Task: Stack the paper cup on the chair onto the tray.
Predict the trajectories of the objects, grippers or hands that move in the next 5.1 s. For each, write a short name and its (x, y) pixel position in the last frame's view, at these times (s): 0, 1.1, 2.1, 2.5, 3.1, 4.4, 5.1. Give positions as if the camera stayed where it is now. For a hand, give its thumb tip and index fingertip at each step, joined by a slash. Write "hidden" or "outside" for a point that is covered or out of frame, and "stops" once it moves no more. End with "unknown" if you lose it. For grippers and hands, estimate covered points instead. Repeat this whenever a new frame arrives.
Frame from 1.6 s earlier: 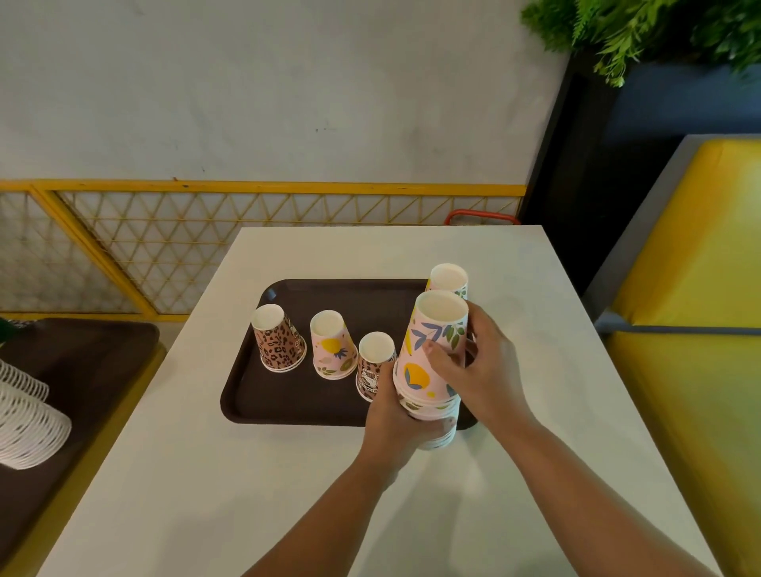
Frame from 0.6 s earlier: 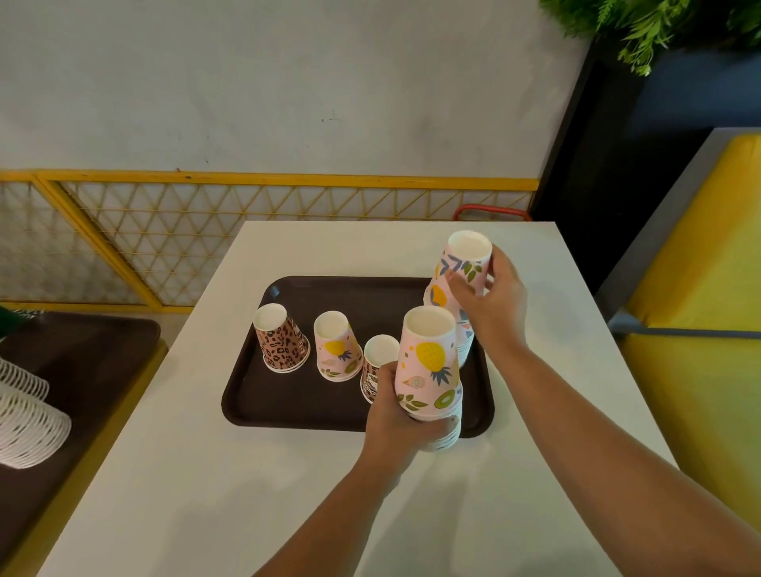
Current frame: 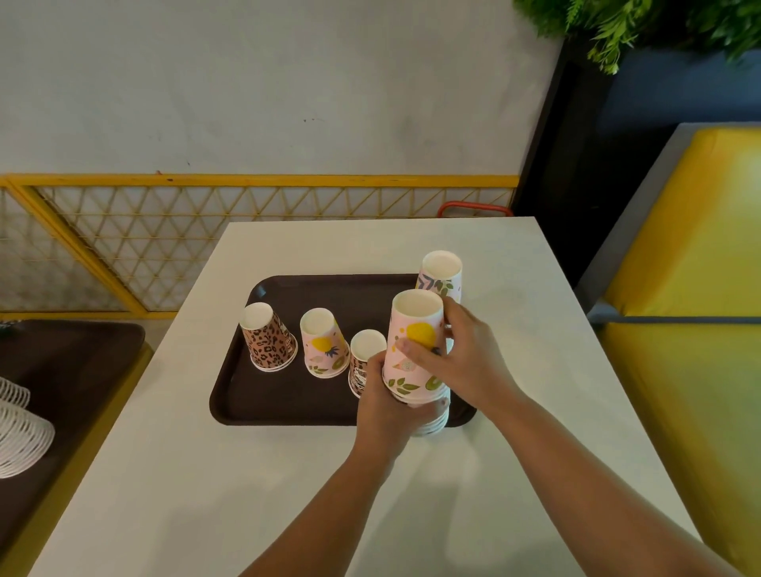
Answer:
stack of pink fruit-print paper cups: (419, 383) (408, 366) (423, 401) (415, 370) (413, 360) (419, 356) (427, 360)
pink fruit-print paper cup: (416, 345) (436, 263) (438, 284) (438, 284) hidden hidden hidden
pink fruit-print paper cup: hidden (407, 351) (423, 329) (449, 202) (436, 272) (437, 281) hidden
pink fruit-print paper cup: hidden hidden hidden (414, 358) (412, 348) (457, 202) (440, 261)
right hand: (397, 339)/(417, 298) (423, 255)/(452, 224) (405, 321)/(427, 287) (439, 184)/(473, 159) (439, 260)/(471, 230) (439, 187)/(471, 163) (404, 347)/(440, 296)

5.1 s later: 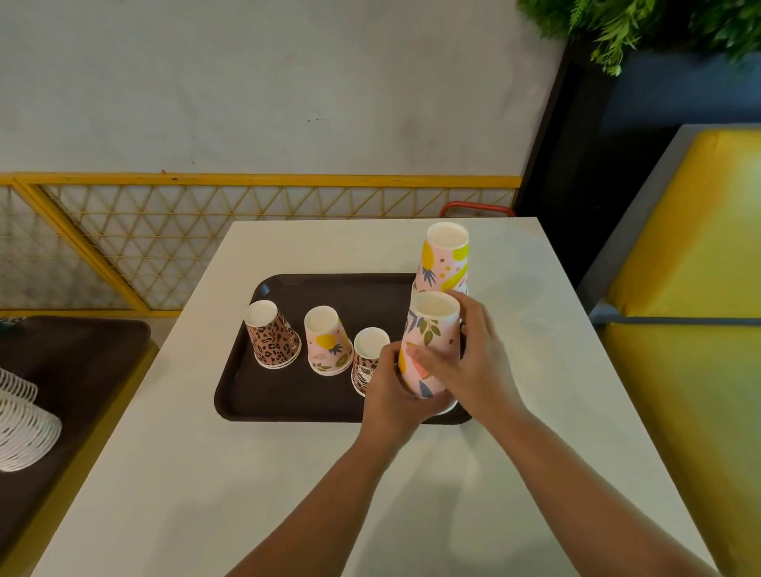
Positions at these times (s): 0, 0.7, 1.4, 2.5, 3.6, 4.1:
stack of pink fruit-print paper cups: (430, 357) (426, 358) (420, 330) (447, 242) (453, 252) (453, 252)
pink fruit-print paper cup: (430, 341) (466, 234) (442, 251) hidden hidden hidden
left hand: (457, 392)/(417, 343) (452, 404)/(415, 354) (450, 371)/(408, 327) (427, 229)/(418, 230) (273, 238)/(264, 212) (56, 330)/(15, 299)
right hand: (407, 344)/(443, 293) (443, 234)/(474, 202) (424, 283)/(463, 231) (419, 260)/(454, 227) (325, 228)/(340, 186) (106, 322)/(99, 269)

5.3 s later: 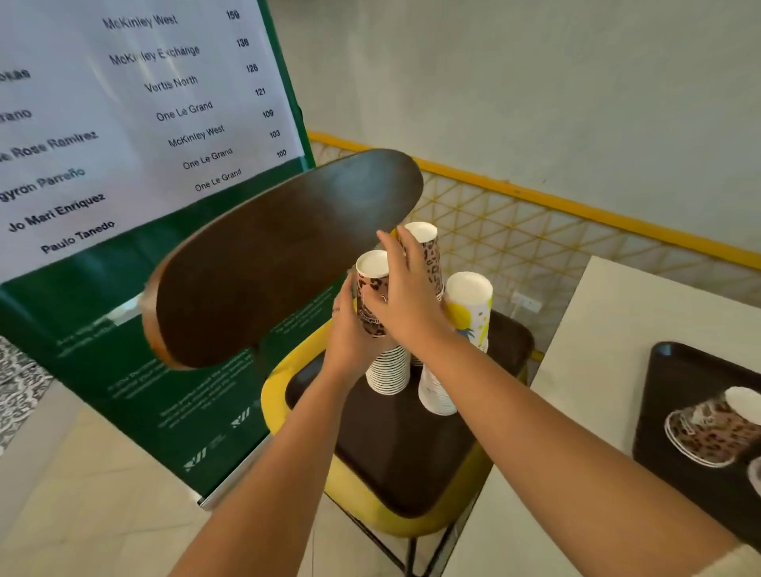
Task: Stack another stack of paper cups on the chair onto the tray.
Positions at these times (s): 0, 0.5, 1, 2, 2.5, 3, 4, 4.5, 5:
stack of leopard-print paper cups: (380, 324) (373, 331) (374, 343) (660, 451) outside outside outside outside outside
leopard-print paper cup: (373, 288) (368, 302) (371, 323) outside outside outside outside outside outside
left hand: (409, 334)/(353, 271) (410, 372)/(361, 320) (403, 386)/(364, 340) (708, 569)/(612, 440) outside outside outside outside outside
right hand: (365, 280)/(377, 230) (359, 307)/(367, 258) (361, 327)/(370, 278) (750, 423)/outside outside outside outside outside outside

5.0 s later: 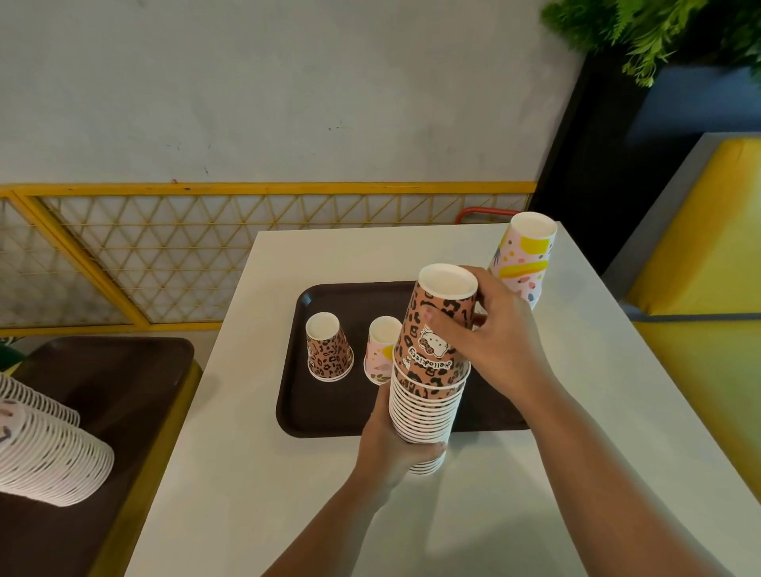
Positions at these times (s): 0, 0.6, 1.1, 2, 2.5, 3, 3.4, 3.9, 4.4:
stack of leopard-print paper cups: (428, 381) (412, 382) (395, 374) (414, 409) (401, 382) (406, 382) (412, 394) (409, 390) (407, 386)
leopard-print paper cup: (436, 325) (525, 251) (455, 346) (451, 362) (448, 371) hidden hidden hidden hidden
leopard-print paper cup: hidden (415, 345) (395, 337) (423, 332) (484, 292) (451, 366) (451, 366) (451, 366) hidden
leopard-print paper cup: hidden hidden hidden hidden (401, 348) (407, 348) (416, 349) (483, 274) (463, 336)
left hand: (454, 450)/(411, 378) (437, 452)/(401, 388) (428, 445)/(385, 376) (444, 451)/(404, 379) (438, 452)/(394, 382) (439, 449)/(398, 383) (443, 449)/(398, 375) (437, 452)/(397, 387) (431, 447)/(400, 388)
right hand: (422, 311)/(438, 267) (554, 214)/(555, 203) (433, 343)/(462, 312) (407, 318)/(431, 271) (490, 271)/(522, 243) (438, 305)/(459, 274) (399, 334)/(418, 295) (507, 242)/(520, 220) (451, 322)/(476, 292)

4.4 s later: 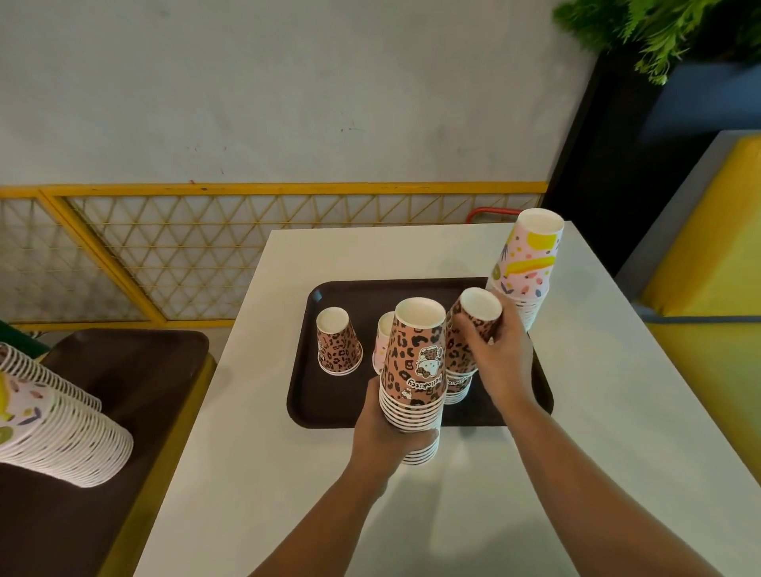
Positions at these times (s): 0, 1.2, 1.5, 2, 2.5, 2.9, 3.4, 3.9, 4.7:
stack of leopard-print paper cups: (414, 378) (426, 379) (425, 404) (416, 383) (417, 381) (425, 384) (415, 388) (415, 378) (421, 407)
leopard-print paper cup: (470, 331) hidden hidden (459, 352) hidden hidden hidden hidden hidden
leopard-print paper cup: (415, 350) (429, 344) (432, 336) (486, 266) (458, 352) (458, 352) (458, 352) hidden hidden
leopard-print paper cup: hidden hidden hidden (417, 359) (418, 356) (428, 351) (482, 261) (458, 343) hidden
leopard-print paper cup: hidden hidden hidden hidden hidden hidden (415, 368) (416, 357) (439, 320)
left hand: (437, 438)/(407, 380) (452, 438)/(408, 367) (454, 437)/(414, 368) (445, 436)/(401, 373) (444, 435)/(402, 370) (453, 433)/(410, 366) (443, 439)/(403, 377) (444, 424)/(401, 361) (452, 431)/(412, 371)
right hand: (458, 316)/(483, 287) (414, 327)/(437, 281) (418, 320)/(434, 282) (489, 236)/(515, 214) (449, 303)/(474, 274) (407, 333)/(426, 296) (486, 223)/(510, 205) (445, 291)/(473, 259) (426, 300)/(452, 265)

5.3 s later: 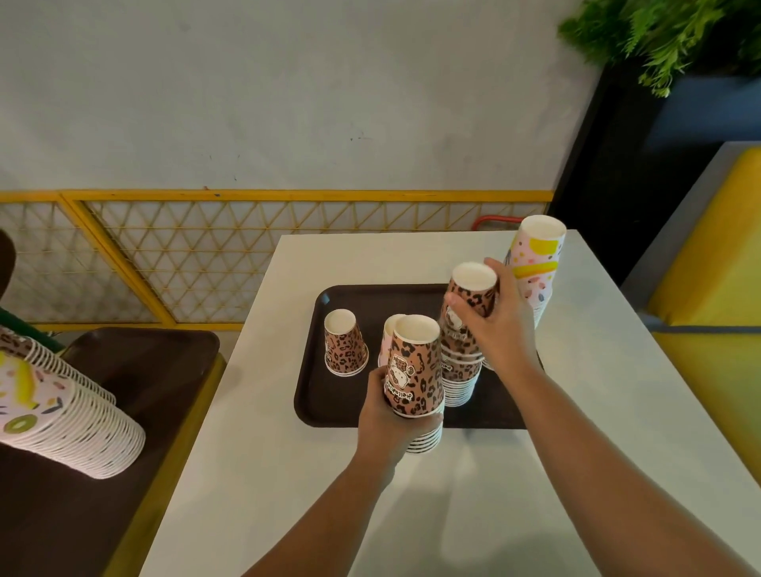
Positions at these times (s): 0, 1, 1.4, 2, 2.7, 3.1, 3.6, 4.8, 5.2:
stack of leopard-print paper cups: (415, 381) (421, 388) (421, 378) (423, 373) (425, 382) (423, 376) (425, 371) stops
leopard-print paper cup: (467, 308) (464, 355) hidden hidden hidden hidden hidden hidden hidden
leopard-print paper cup: (415, 364) (459, 281) (470, 285) (469, 318) hidden hidden hidden hidden hidden
leopard-print paper cup: hidden (421, 372) (420, 362) (423, 356) (478, 255) (469, 295) (470, 310) hidden hidden
leopard-print paper cup: hidden hidden hidden hidden (424, 367) (422, 361) (425, 356) (466, 305) (470, 302)
left hand: (444, 421)/(403, 365) (450, 423)/(412, 371) (450, 418)/(408, 363) (452, 406)/(414, 354) (451, 417)/(410, 362) (449, 413)/(408, 358) (454, 406)/(415, 347) (452, 418)/(413, 363) (456, 409)/(419, 358)
right hand: (448, 293)/(481, 258) (440, 271)/(474, 234) (450, 280)/(484, 246) (396, 363)/(427, 305) (458, 247)/(496, 210) (445, 292)/(484, 254) (399, 360)/(429, 306) (443, 297)/(486, 251) (412, 359)/(438, 303)

